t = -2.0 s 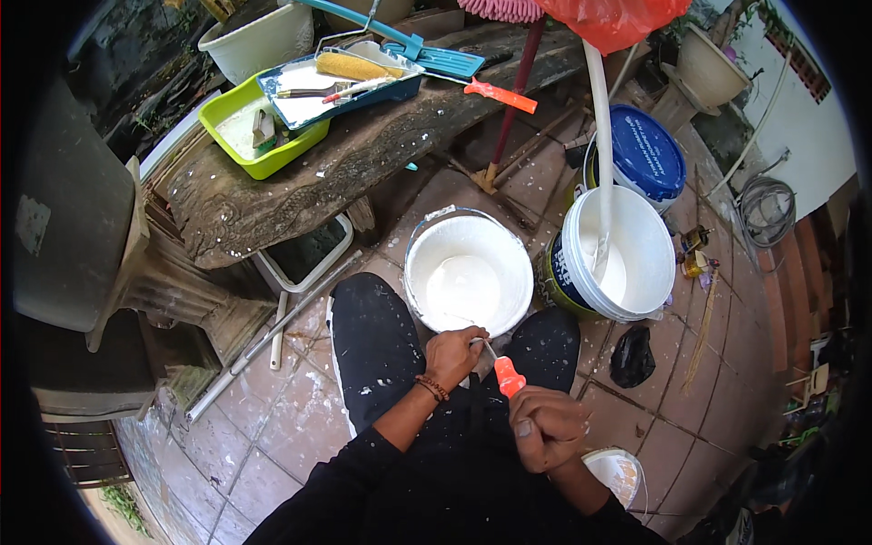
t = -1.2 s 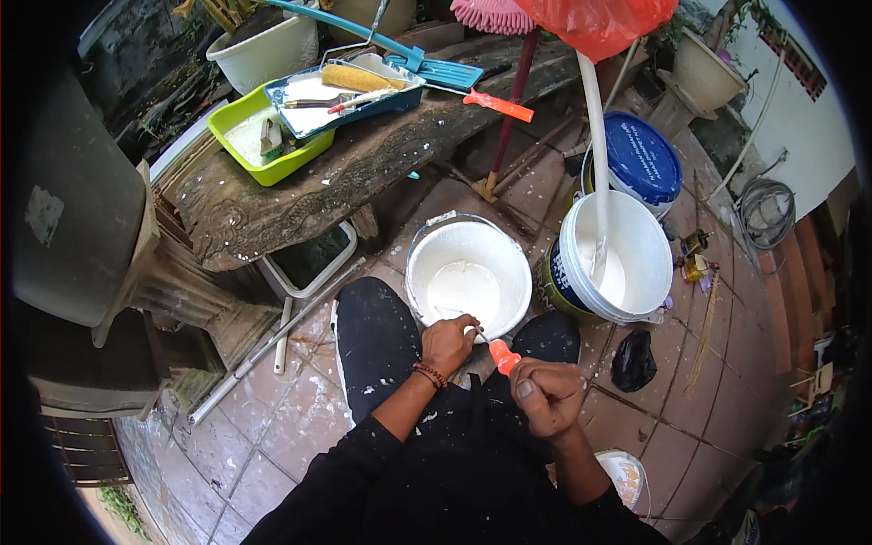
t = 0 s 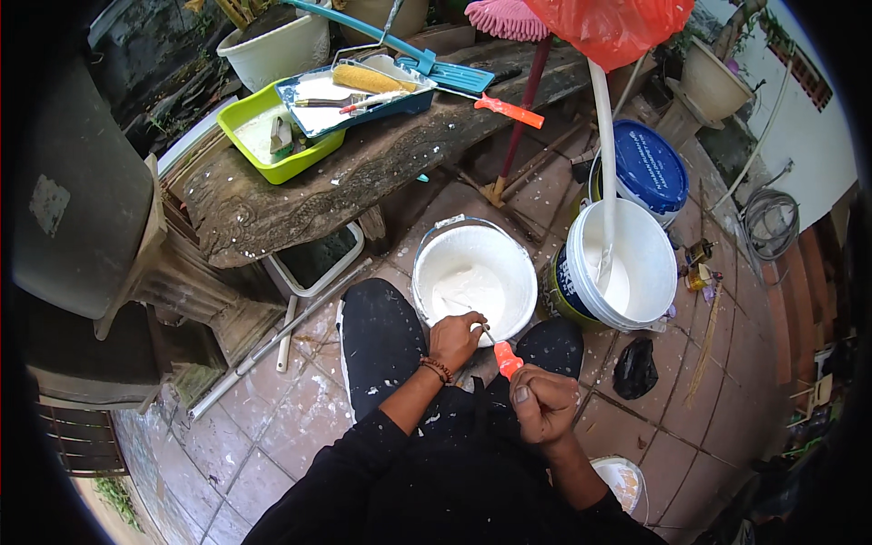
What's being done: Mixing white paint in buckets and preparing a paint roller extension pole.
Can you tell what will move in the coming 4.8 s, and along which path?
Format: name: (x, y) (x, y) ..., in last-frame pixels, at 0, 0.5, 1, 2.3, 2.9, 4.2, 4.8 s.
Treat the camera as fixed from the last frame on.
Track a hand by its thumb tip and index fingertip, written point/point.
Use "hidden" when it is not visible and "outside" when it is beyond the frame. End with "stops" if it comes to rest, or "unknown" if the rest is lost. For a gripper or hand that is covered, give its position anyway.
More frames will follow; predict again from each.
orange-handled metal paint roller frame: (500, 349) (525, 357) (498, 364) (531, 361) (526, 363) (503, 354) (503, 361)
left hand: (481, 329)/(483, 321) (499, 349)/(500, 344) (482, 338)/(485, 329) (495, 336)/(495, 332) (501, 343)/(503, 338) (483, 342)/(486, 335) (487, 339)/(489, 334)
right hand: (519, 387)/(529, 406) (556, 367)/(561, 392) (504, 418)/(517, 430) (591, 396)/(580, 416) (572, 389)/(560, 415) (522, 374)/(525, 396) (517, 399)/(529, 417)

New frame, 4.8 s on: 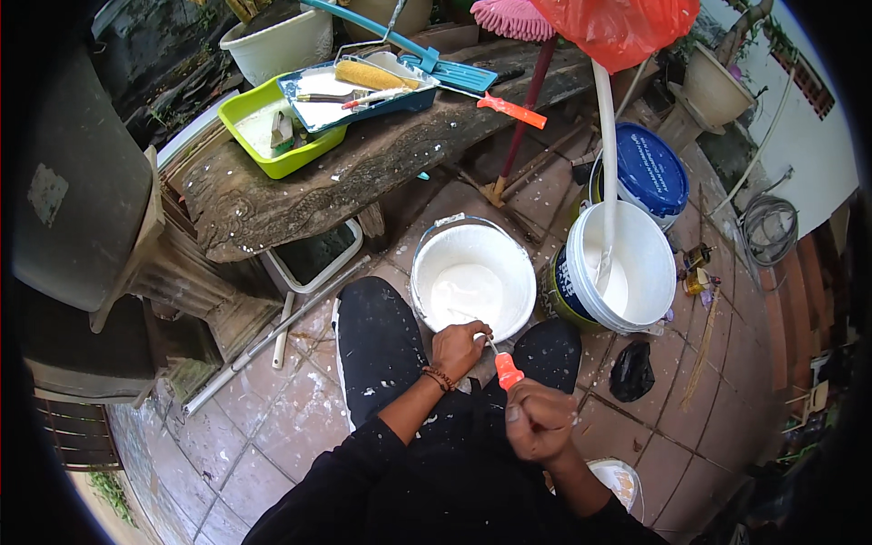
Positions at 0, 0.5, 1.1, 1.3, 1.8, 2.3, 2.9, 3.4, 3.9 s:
orange-handled metal paint roller frame: (501, 361) (495, 359) (551, 364) (552, 371) (564, 405) (539, 405) (563, 408) (537, 402) (557, 401)
left hand: (485, 339)/(487, 334) (480, 331)/(485, 326) (503, 343)/(502, 339) (504, 336)/(505, 333) (526, 357)/(527, 352) (500, 357)/(501, 352) (521, 363)/(524, 359) (498, 350)/(501, 348) (515, 363)/(516, 358)
right hand: (516, 399)/(527, 418) (502, 402)/(513, 418) (644, 361)/(624, 390) (628, 383)/(614, 396) (574, 439)/(583, 407) (550, 443)/(552, 413) (576, 444)/(579, 410) (546, 435)/(551, 404) (571, 440)/(578, 405)

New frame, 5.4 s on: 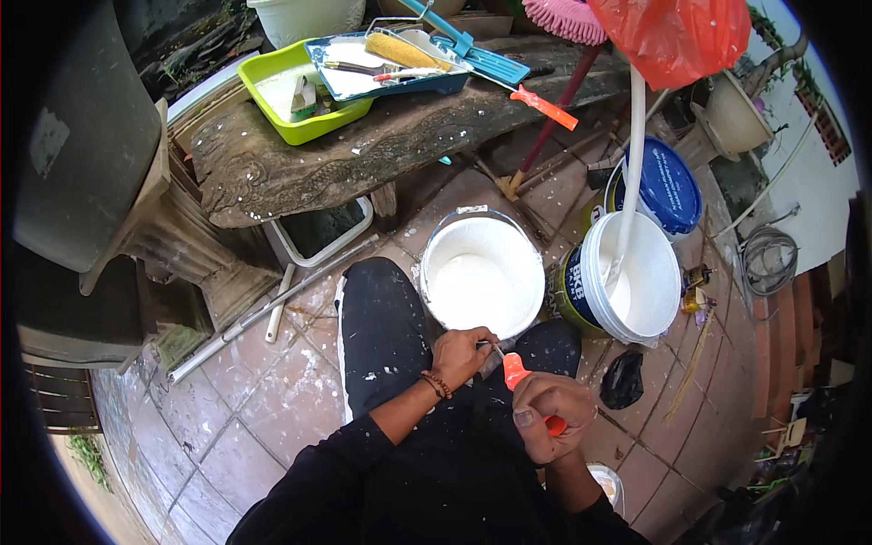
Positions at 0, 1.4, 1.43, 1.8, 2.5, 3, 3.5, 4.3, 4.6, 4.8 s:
orange-handled metal paint roller frame: (510, 361) (522, 343) (520, 341) (511, 321) (537, 363) (500, 350) (510, 334) (510, 359) (503, 346) (504, 342)
left hand: (489, 347)/(491, 341) (498, 322)/(498, 315) (497, 319)/(497, 312) (490, 306)/(489, 299) (506, 347)/(505, 341) (484, 319)/(487, 313) (488, 322)/(490, 315) (489, 332)/(490, 327) (483, 316)/(485, 309) (484, 316)/(487, 310)
right hand: (516, 410)/(536, 418) (550, 403)/(565, 410) (547, 397)/(562, 406) (536, 352)/(541, 366) (588, 385)/(587, 410) (505, 412)/(515, 418) (534, 357)/(544, 378) (527, 418)/(539, 424) (512, 405)/(522, 410) (518, 391)/(526, 401)

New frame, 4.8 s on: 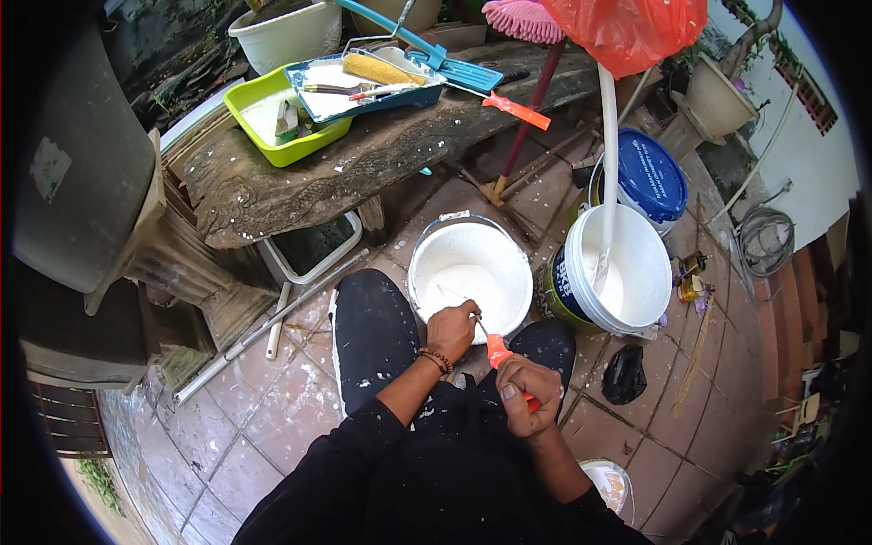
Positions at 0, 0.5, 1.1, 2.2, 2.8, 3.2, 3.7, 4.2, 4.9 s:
orange-handled metal paint roller frame: (492, 342) (510, 345) (494, 356) (525, 352) (491, 356) (485, 351) (515, 350) (501, 359) (494, 352)
left hand: (475, 320)/(477, 314) (484, 336)/(485, 330) (473, 333)/(476, 328) (495, 343)/(496, 338) (473, 330)/(476, 325) (470, 323)/(472, 318) (489, 343)/(490, 336) (478, 341)/(481, 335) (472, 324)/(474, 318)
right hand: (502, 387)/(512, 397) (545, 350)/(548, 373) (505, 411)/(519, 416) (566, 354)/(572, 379) (499, 414)/(509, 418) (487, 408)/(497, 415) (551, 352)/(557, 379) (517, 405)/(529, 413) (509, 413)/(519, 416)

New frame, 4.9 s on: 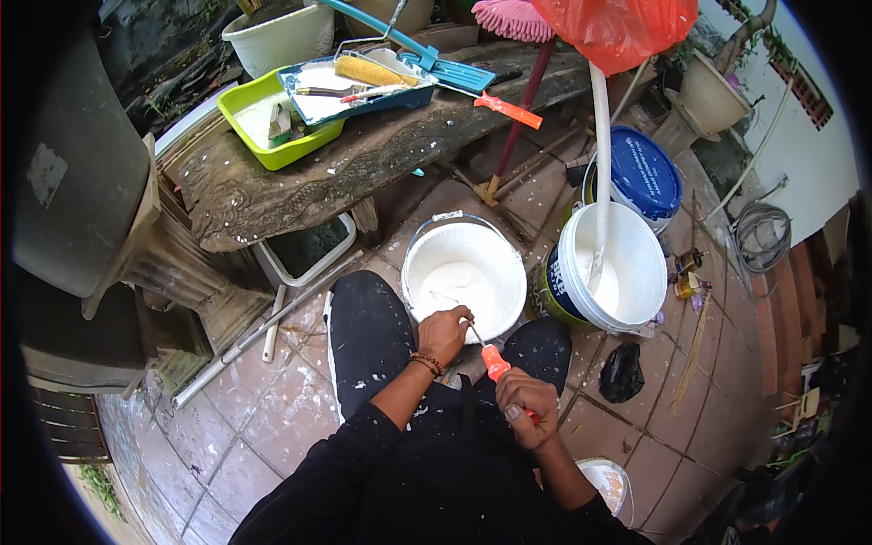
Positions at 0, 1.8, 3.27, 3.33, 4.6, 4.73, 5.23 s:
orange-handled metal paint roller frame: (488, 352) (568, 378) stops
left hand: (467, 324)/(468, 319) (523, 344)/(524, 342) (518, 348)/(519, 345) (516, 345)/(517, 342) (619, 506)/(764, 467) (609, 495)/(752, 463) (608, 474)/(742, 431)
right hand: (503, 412)/(513, 415) (594, 410)/(595, 389) (588, 408)/(590, 387) (584, 407)/(588, 385) (684, 394)/(695, 371) (685, 395)/(697, 372) (696, 397)/(711, 375)

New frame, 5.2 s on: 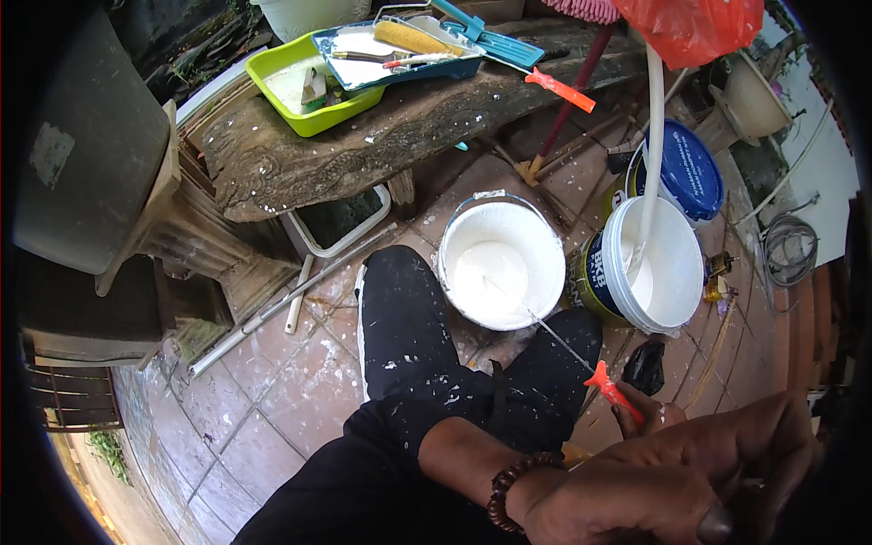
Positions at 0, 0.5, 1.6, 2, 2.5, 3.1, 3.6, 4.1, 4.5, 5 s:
orange-handled metal paint roller frame: (597, 376) (595, 382) (580, 393) (595, 385) (550, 347) (552, 352) (538, 344) (541, 347) (557, 351) (541, 353)
right hand: (719, 412)/(737, 391) (612, 423)/(626, 390) (610, 421)/(610, 406) (620, 422)/(628, 400) (567, 397)/(580, 370) (578, 381)/(587, 398) (554, 393)/(567, 410) (563, 387)/(572, 408) (594, 363)/(599, 395) (559, 400)/(574, 418)

